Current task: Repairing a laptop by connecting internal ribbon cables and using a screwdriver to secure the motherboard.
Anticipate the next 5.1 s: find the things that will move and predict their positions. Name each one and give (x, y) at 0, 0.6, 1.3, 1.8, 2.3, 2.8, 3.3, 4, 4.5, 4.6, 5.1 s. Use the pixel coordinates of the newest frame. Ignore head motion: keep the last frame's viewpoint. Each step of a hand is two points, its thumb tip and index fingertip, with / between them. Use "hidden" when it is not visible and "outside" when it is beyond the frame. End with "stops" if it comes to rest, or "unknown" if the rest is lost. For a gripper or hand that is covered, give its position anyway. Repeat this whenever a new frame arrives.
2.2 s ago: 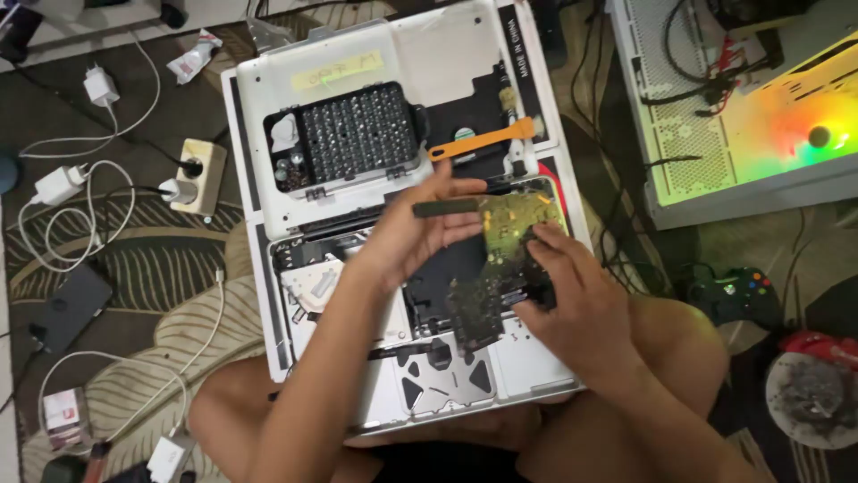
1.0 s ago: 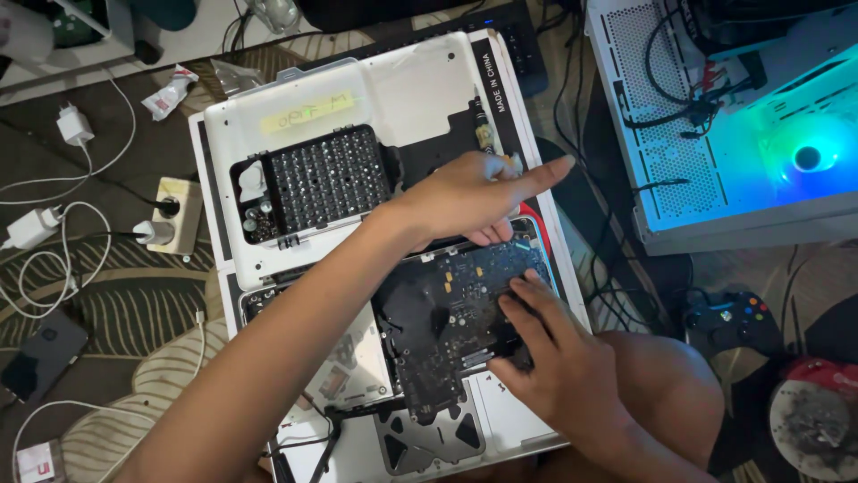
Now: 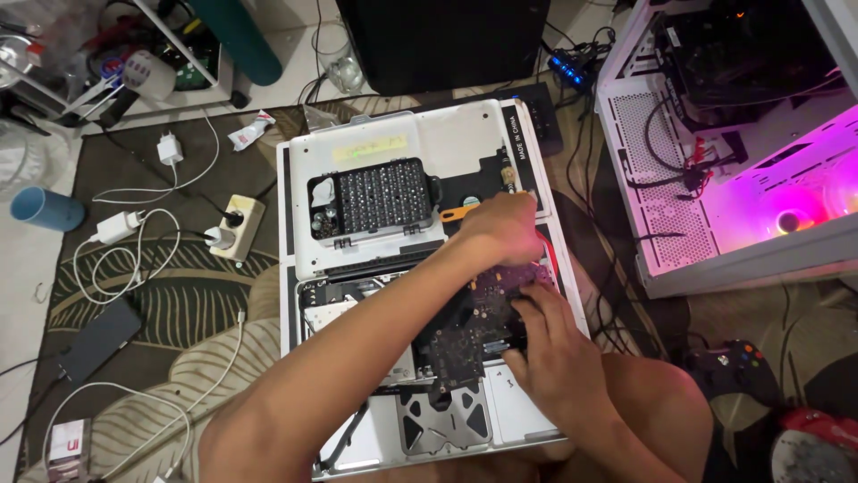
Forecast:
dark laptop motherboard: (491, 315) (489, 308) (491, 306) (492, 306) (496, 305) (520, 318) (581, 308) (525, 313) (493, 312) stops
left hand: (523, 246)/(519, 231) (517, 242)/(533, 236) (492, 242)/(527, 230) (498, 271)/(494, 268) (498, 276)/(506, 261) (503, 238)/(525, 249) (505, 267)/(530, 251) (505, 301)/(509, 280) (478, 310)/(498, 274) (471, 316)/(481, 276) (416, 241)/(448, 222)
right hand: (509, 348)/(517, 300) (506, 345)/(512, 295) (514, 352)/(514, 302) (498, 362)/(511, 309) (499, 358)/(514, 309) (534, 346)/(537, 295) (561, 316)/(575, 286) (536, 341)/(533, 286) (525, 348)/(508, 297) stops

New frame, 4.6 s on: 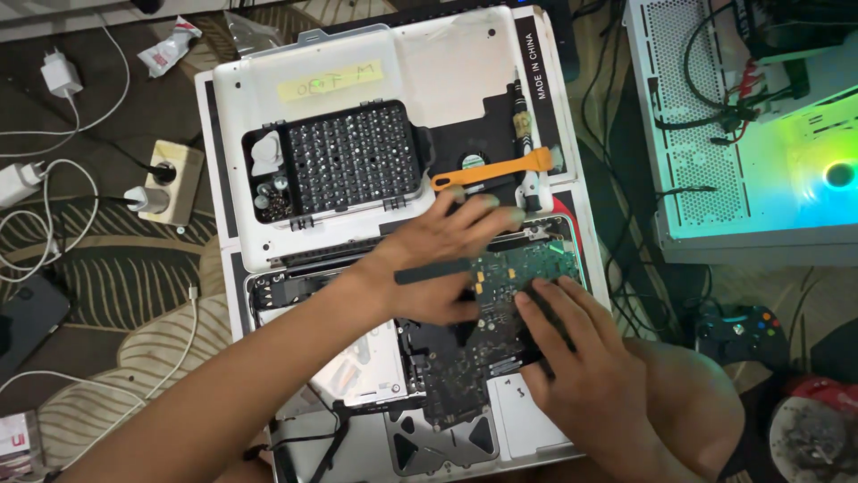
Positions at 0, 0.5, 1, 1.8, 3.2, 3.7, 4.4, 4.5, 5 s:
dark laptop motherboard: (504, 317) (496, 315) (506, 315) (517, 306) (506, 294) (490, 306) (484, 317) stops
left hand: (471, 307)/(483, 254) (401, 218)/(445, 193) (484, 289)/(480, 239) (500, 266)/(482, 230) (495, 370)/(449, 245) (449, 314)/(438, 241) (408, 396)/(395, 351) (405, 396)/(394, 351) (404, 406)/(387, 330)
right hand: (536, 350)/(521, 296) (532, 349)/(516, 293) (545, 352)/(537, 295) (538, 353)/(577, 291) (517, 356)/(570, 291) (519, 354)/(569, 288) (486, 367)/(444, 328) (483, 366)/(448, 328) (481, 358)/(459, 340)

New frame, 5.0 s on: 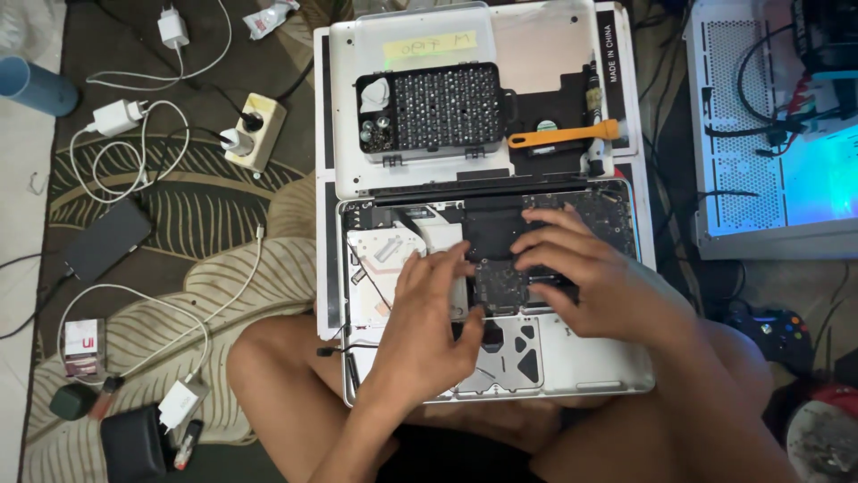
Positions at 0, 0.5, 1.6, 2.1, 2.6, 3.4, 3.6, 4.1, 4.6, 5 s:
left hand: (473, 319)/(467, 250) (499, 346)/(481, 276) (542, 364)/(522, 326) (546, 367)/(529, 339) (518, 374)/(516, 356) (459, 292)/(460, 273) (466, 304)/(464, 280) (470, 303)/(472, 283) (467, 301)/(471, 284) (466, 319)/(466, 302)
right hand: (541, 294)/(525, 272) (547, 292)/(538, 280) (543, 292)/(544, 281) (536, 291)/(511, 267) (537, 289)/(512, 261) (546, 292)/(521, 268) (544, 292)/(528, 274) (543, 291)/(533, 276) stops

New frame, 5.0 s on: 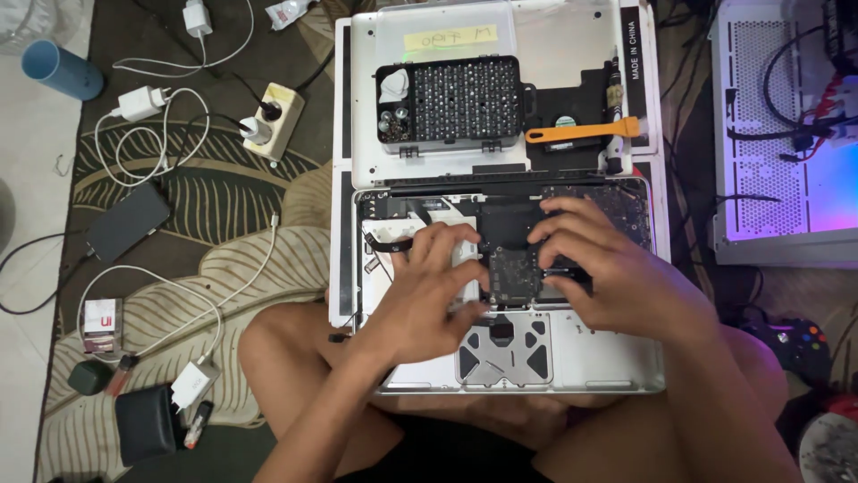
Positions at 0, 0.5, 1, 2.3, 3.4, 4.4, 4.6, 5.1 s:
left hand: (477, 311)/(477, 294) (487, 302)/(472, 295) (483, 307)/(473, 291) (501, 310)/(501, 287) (493, 308)/(502, 296) (510, 320)/(506, 293) (510, 328)/(497, 304) (495, 333)/(501, 304)
right hand: (558, 284)/(551, 271) (553, 283)/(540, 267) (549, 281)/(537, 265) (554, 285)/(536, 281) (534, 325)/(512, 297) (527, 318)/(515, 298) (527, 325)/(517, 304) (515, 326)/(509, 294)

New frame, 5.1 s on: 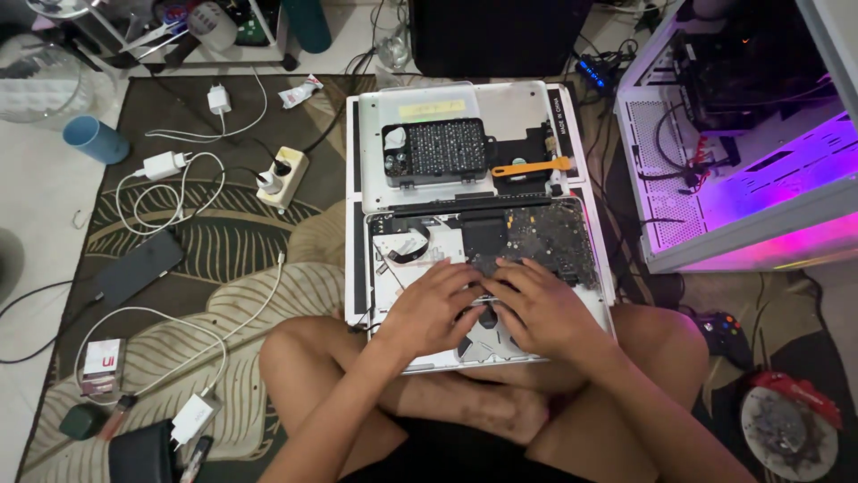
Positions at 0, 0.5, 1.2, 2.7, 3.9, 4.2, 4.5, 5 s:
left hand: (481, 310)/(483, 289) (469, 293)/(471, 263) (467, 295)/(475, 272) (456, 309)/(459, 287) (461, 278)/(468, 274) (466, 275)/(468, 276) (477, 273)/(472, 272) (473, 272)/(468, 272)
right hand: (496, 309)/(488, 285) (471, 313)/(482, 281) (474, 314)/(477, 284) (484, 309)/(486, 286) (498, 305)/(493, 285) (563, 283)/(562, 271) (606, 271)/(609, 263) (601, 269)/(603, 260)

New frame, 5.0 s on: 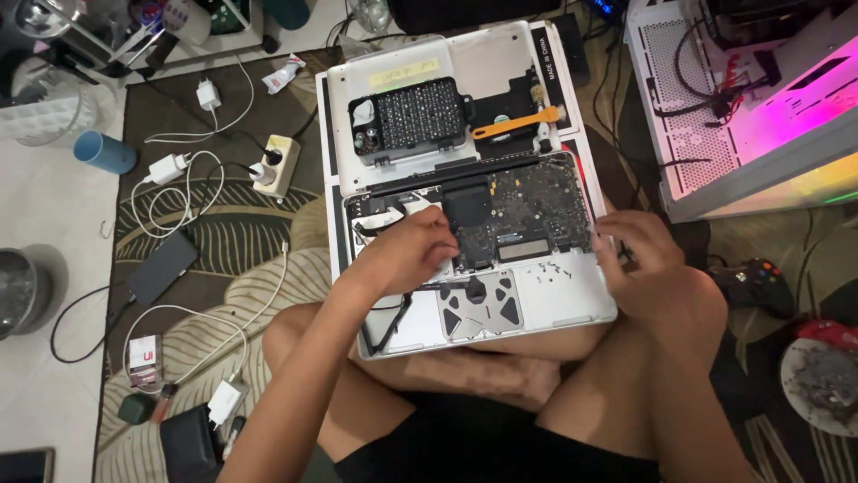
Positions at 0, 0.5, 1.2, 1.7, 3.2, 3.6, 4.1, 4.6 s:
left hand: (453, 256)/(450, 256) (452, 265)/(453, 255) (457, 258)/(461, 255) (460, 273)/(462, 253) (482, 270)/(484, 267) (489, 264)/(488, 252) (523, 255)/(502, 208) (539, 221)/(522, 194)
right hand: (595, 240)/(596, 230) (523, 256)/(513, 235) (528, 243)/(513, 243) (523, 245)/(511, 241) (594, 237)/(591, 233) (603, 229)/(610, 204) (585, 251)/(591, 222) (596, 197)/(594, 178)

